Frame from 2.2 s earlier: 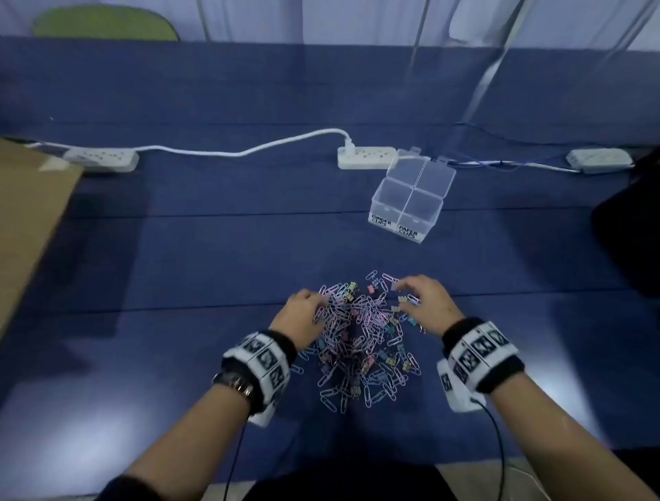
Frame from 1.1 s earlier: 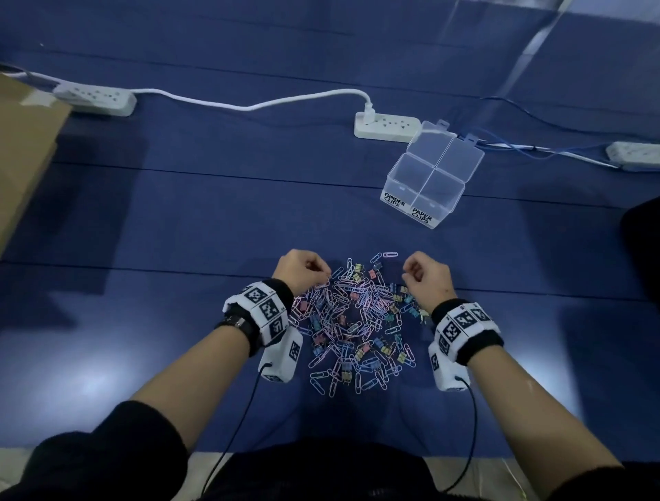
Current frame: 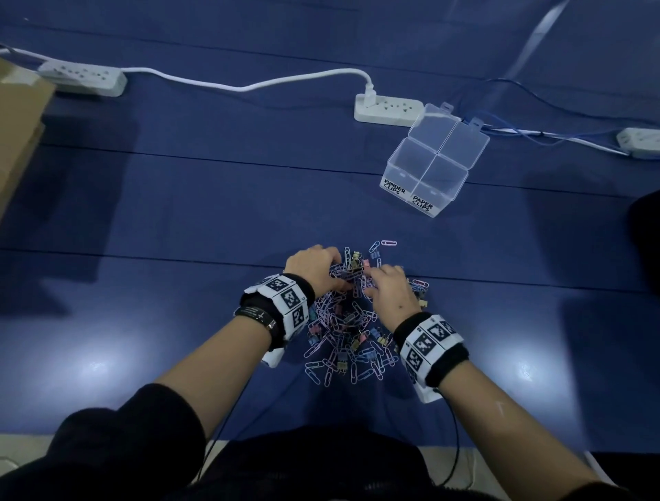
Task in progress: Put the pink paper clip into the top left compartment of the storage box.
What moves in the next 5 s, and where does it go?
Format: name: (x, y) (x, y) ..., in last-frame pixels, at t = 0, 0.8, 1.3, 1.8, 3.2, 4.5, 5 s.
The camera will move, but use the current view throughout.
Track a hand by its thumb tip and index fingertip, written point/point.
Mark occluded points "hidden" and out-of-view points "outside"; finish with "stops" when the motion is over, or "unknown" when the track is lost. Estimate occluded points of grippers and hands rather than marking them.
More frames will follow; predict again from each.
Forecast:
bunch of pink and blue paper clips: hidden (397, 277) (405, 288) (426, 159) (405, 190) (405, 190) hidden
bunch of pink and blue paper clips: hidden hidden (321, 278) hidden (408, 166) hidden hidden
bunch of pink and blue paper clips: hidden hidden hidden hidden hidden (365, 310) (375, 291)
left hand: (351, 282)/(338, 258) (333, 254)/(328, 271) (336, 251)/(329, 274) (337, 305)/(322, 274) (401, 162)/(416, 158) (418, 156)/(423, 172) (337, 294)/(350, 291)
right hand: (367, 284)/(365, 263) (395, 264)/(393, 269) (398, 273)/(391, 274) (417, 142)/(415, 141) (374, 282)/(370, 274) (370, 306)/(365, 305) (377, 295)/(377, 290)

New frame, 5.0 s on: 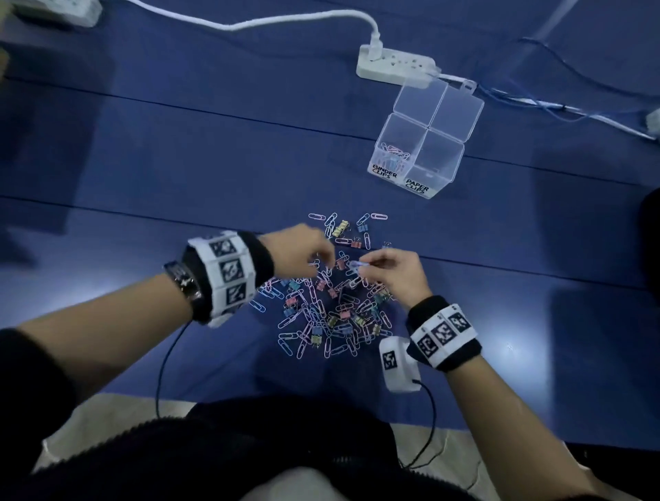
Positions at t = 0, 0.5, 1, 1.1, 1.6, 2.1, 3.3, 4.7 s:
bunch of pink and blue paper clips: (357, 267) (391, 277) (414, 246) (431, 215) (416, 134) hidden hidden hidden
left hand: (316, 266)/(330, 264) (363, 300)/(354, 264) (336, 284)/(347, 271) (334, 283)/(349, 272) (320, 261)/(327, 254) (296, 234)/(296, 223) (329, 217)/(321, 218) (299, 226)/(294, 234)
right hand: (359, 270)/(359, 265) (384, 275)/(388, 268) (397, 222)/(389, 226) (410, 187)/(402, 194) (411, 121)/(403, 120) (389, 158)/(374, 152) (377, 243)/(369, 230) (382, 207)/(368, 202)

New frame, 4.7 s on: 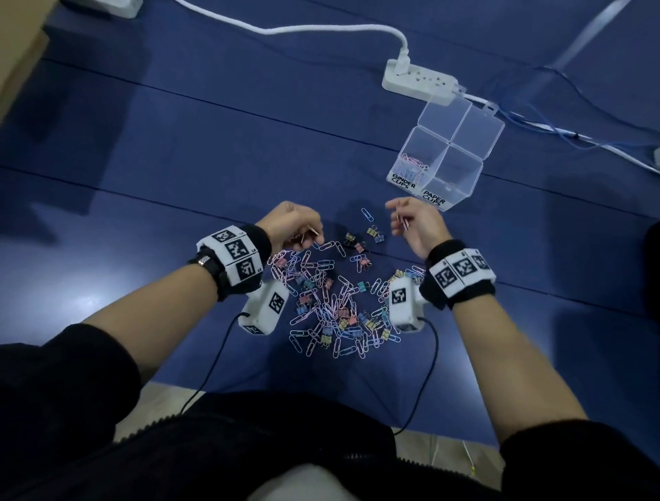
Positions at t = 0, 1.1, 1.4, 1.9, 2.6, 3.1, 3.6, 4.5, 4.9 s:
small bunch of paper clips: (404, 222) (347, 246) hidden hidden hidden hidden (437, 168) hidden hidden
bunch of pink and blue paper clips: (307, 233) (275, 256) (278, 252) hidden hidden hidden (315, 235) (400, 135) (428, 137)
left hand: (319, 226)/(316, 233) (289, 270)/(285, 261) (294, 264)/(289, 255) (316, 229)/(315, 213) (290, 270)/(277, 254) (309, 258)/(303, 257) (321, 222)/(330, 233) (392, 139)/(404, 122) (432, 131)/(427, 114)
right hand: (399, 214)/(387, 209) (350, 240)/(333, 232) (308, 255)/(301, 236) (337, 264)/(336, 260) (363, 272)/(347, 266) (378, 279)/(359, 269) (436, 163)/(435, 160) (391, 287)/(372, 268) (383, 275)/(380, 249)

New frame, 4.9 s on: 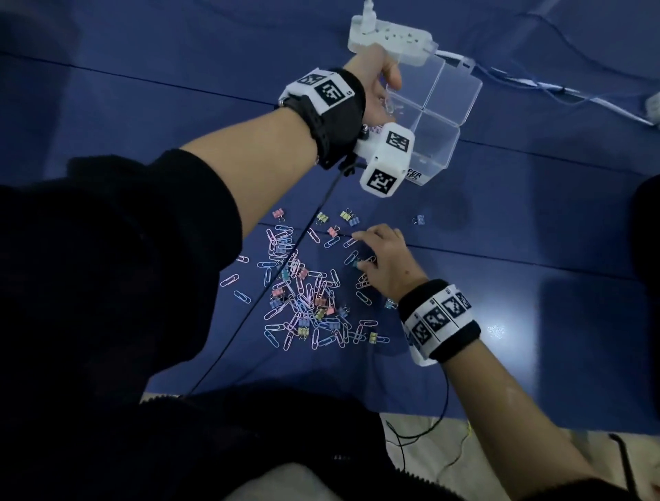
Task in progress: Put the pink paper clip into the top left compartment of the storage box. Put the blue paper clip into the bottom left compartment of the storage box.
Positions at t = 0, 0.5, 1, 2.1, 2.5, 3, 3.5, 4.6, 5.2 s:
left hand: (395, 98)/(389, 77) (411, 110)/(415, 91) (312, 243)/(331, 238) (324, 248)/(340, 246) (355, 245)/(368, 255) (369, 277)/(357, 256) (361, 240)/(367, 240) (402, 327)/(400, 318) (394, 305)/(381, 309)
right hand: (359, 260)/(355, 232) (352, 253)/(354, 254) (356, 266)/(348, 257) (406, 243)/(411, 249) (404, 257)/(409, 258) (434, 267)/(429, 258) (482, 275)/(473, 279) (422, 380)/(430, 379) (452, 320)/(456, 307)

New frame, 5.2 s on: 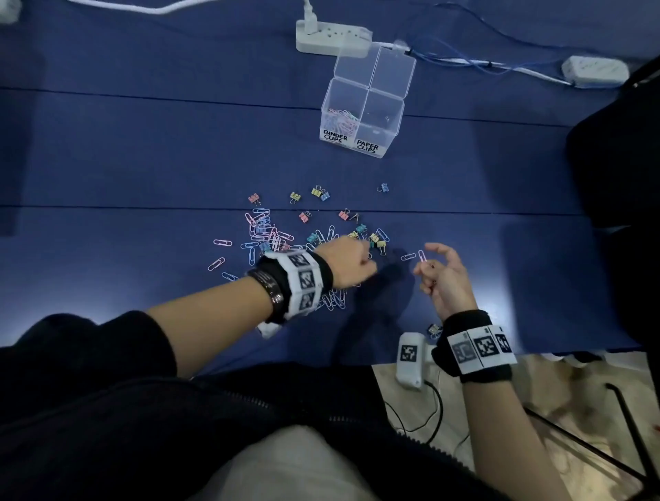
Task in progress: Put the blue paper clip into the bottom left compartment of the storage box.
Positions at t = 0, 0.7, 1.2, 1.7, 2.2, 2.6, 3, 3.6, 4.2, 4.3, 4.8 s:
bunch of mostly pink paper clips: hidden hidden hidden hidden hidden (334, 298) (348, 289) (364, 290) (381, 292) hidden hidden
left hand: (370, 260)/(360, 267) (347, 298)/(347, 292) (339, 264)/(338, 262) (308, 235)/(308, 241) (324, 274)/(313, 274) (316, 266)/(312, 265) (308, 258)/(315, 237) (325, 285)/(320, 275) (327, 272)/(326, 272) (332, 284)/(330, 272) (319, 289)/(319, 287)
right hand: (426, 269)/(425, 253) (402, 248)/(414, 251) (400, 248)/(413, 256) (374, 255)/(383, 253) (350, 292)/(345, 296) (321, 304)/(334, 289) (335, 291)/(338, 286) (363, 260)/(360, 266) (376, 259)/(369, 277) (359, 269)/(369, 288) (361, 299)/(366, 303)

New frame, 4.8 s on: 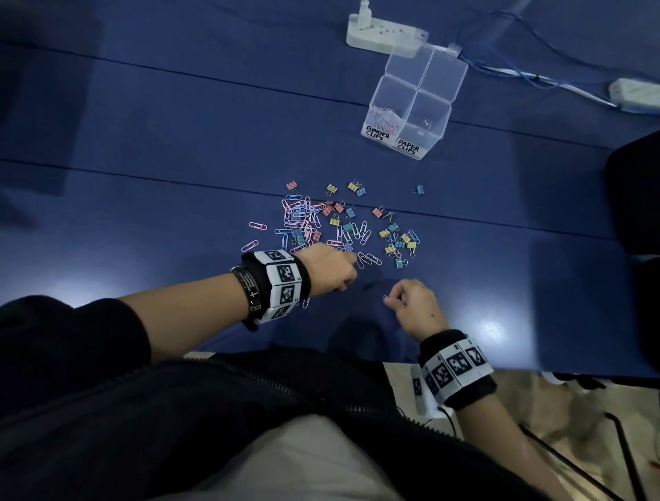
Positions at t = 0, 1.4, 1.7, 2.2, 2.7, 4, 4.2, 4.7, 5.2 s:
bunch of mostly pink paper clips: hidden (386, 261) (387, 254) hidden hidden (405, 207) (409, 173) (401, 93) (386, 109)
bunch of blue and pink paper clips: hidden hidden hidden (287, 210) (298, 213) (305, 205) (306, 204) (301, 216) (341, 114)
left hand: (348, 283)/(347, 280) (320, 269)/(328, 248) (331, 263)/(324, 250) (288, 209)/(289, 213) (310, 202)/(317, 208) (321, 210)/(318, 218) (315, 199)/(312, 201) (313, 196)/(310, 205) (341, 84)/(360, 101)
right hand: (386, 298)/(392, 302) (382, 241)/(376, 234) (388, 237)/(375, 233) (334, 229)/(363, 228) (351, 236)/(353, 236) (393, 198)/(389, 195) (408, 151)/(397, 149) (397, 85)/(394, 76) (423, 120)/(419, 103)

